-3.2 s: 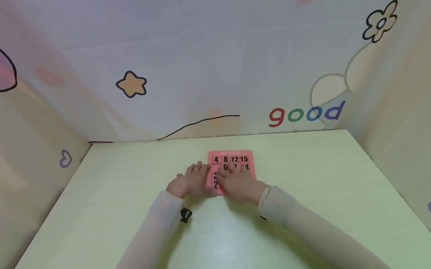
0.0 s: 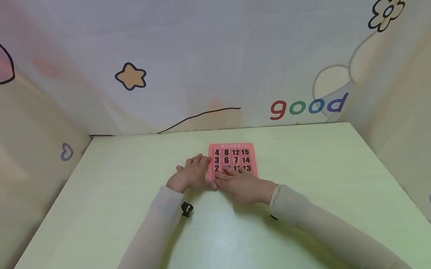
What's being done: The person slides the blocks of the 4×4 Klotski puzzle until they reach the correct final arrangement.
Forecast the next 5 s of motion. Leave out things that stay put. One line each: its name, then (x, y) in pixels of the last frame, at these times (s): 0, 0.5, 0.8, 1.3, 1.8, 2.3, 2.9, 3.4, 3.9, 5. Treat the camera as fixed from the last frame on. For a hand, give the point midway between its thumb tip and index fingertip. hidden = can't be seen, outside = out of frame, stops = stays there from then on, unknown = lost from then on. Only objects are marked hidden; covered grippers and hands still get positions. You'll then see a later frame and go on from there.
pink number 9 tile: hidden hidden hidden (247, 178) (242, 177) (238, 178) stops
pink number 13 tile: (247, 168) (247, 168) (247, 168) (247, 168) (247, 168) (246, 169) (248, 177) stops
pink number 14 tile: (246, 160) (246, 160) (246, 160) (246, 160) (246, 160) (246, 160) (246, 160) (247, 161) (247, 169) hidden
pink number 15 tile: (245, 152) (245, 152) (245, 152) (245, 152) (245, 152) (245, 152) (245, 152) (245, 152) (245, 152) (246, 161)
right hand: (226, 182) (243, 181) (237, 183) (250, 179) (253, 182) (250, 173) (253, 182) (248, 167) (251, 175) (242, 168)

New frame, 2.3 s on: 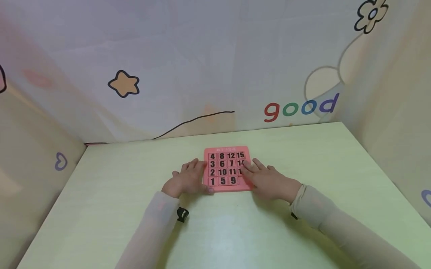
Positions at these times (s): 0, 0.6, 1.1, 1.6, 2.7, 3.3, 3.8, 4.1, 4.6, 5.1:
pink number 13 tile: (242, 172) (244, 180) stops
pink number 14 tile: (241, 163) (241, 163) (242, 163) (243, 172) hidden hidden hidden hidden hidden hidden
pink number 12 tile: (231, 155) (231, 155) (231, 155) (231, 155) (231, 155) (232, 155) (240, 154) stops
pink number 8 tile: (222, 156) (222, 156) (222, 156) (222, 156) (222, 156) (222, 156) (222, 156) (222, 156) (222, 155) (231, 156)
right hand: (245, 176) (248, 184) (243, 169) (247, 178) (237, 170) (227, 165) (233, 164) (232, 163) (220, 163) (233, 162)

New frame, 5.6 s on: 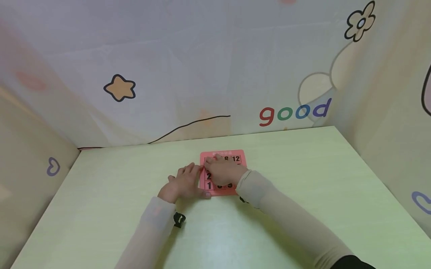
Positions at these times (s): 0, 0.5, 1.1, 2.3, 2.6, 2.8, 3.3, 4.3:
pink number 4 tile: (208, 160) (218, 160) stops
pink number 3 tile: (209, 168) (209, 168) (208, 168) (208, 160) stops
pink number 2 tile: (209, 177) (209, 177) hidden (209, 172) (209, 168) stops
pink number 1 tile: (209, 186) (209, 186) (209, 186) (209, 186) (209, 186) (209, 186) (209, 185) (208, 175)
right hand: (210, 167) (222, 166) (209, 174) (213, 179) (214, 172) (215, 174) (221, 189) (219, 184)

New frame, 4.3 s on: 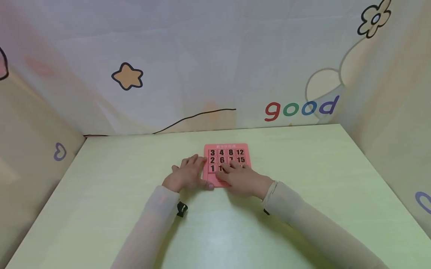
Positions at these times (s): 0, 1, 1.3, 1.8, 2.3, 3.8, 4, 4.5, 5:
pink number 9 tile: hidden hidden hidden (233, 176) (233, 175) (223, 176) stops
pink number 13 tile: hidden hidden hidden hidden hidden (242, 175) (242, 176) (233, 176) (233, 175)
right hand: (223, 177) (221, 181) (230, 179) (241, 181) (241, 181) (248, 182) (247, 182) (238, 182) (239, 181)

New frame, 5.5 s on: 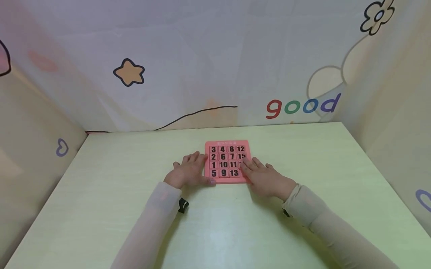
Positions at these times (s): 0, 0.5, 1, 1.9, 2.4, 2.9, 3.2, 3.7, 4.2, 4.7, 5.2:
right hand: (244, 171) (246, 178) (242, 173) (241, 178) (241, 179) (237, 162) (240, 159) (241, 167) (236, 163) (228, 157) (233, 155)

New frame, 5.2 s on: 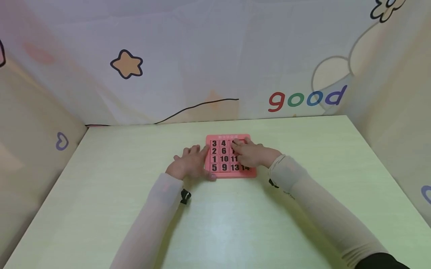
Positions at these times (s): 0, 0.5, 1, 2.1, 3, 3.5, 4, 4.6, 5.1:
pink number 3 tile: (214, 143) (214, 143) (214, 143) (214, 143) (214, 143) (223, 143) stops
pink number 8 tile: (234, 142) (235, 143) (242, 143) stops
right hand: (234, 149) (237, 149) (246, 151) (224, 149) (224, 148) (227, 149) (218, 155) (218, 159) (217, 159)

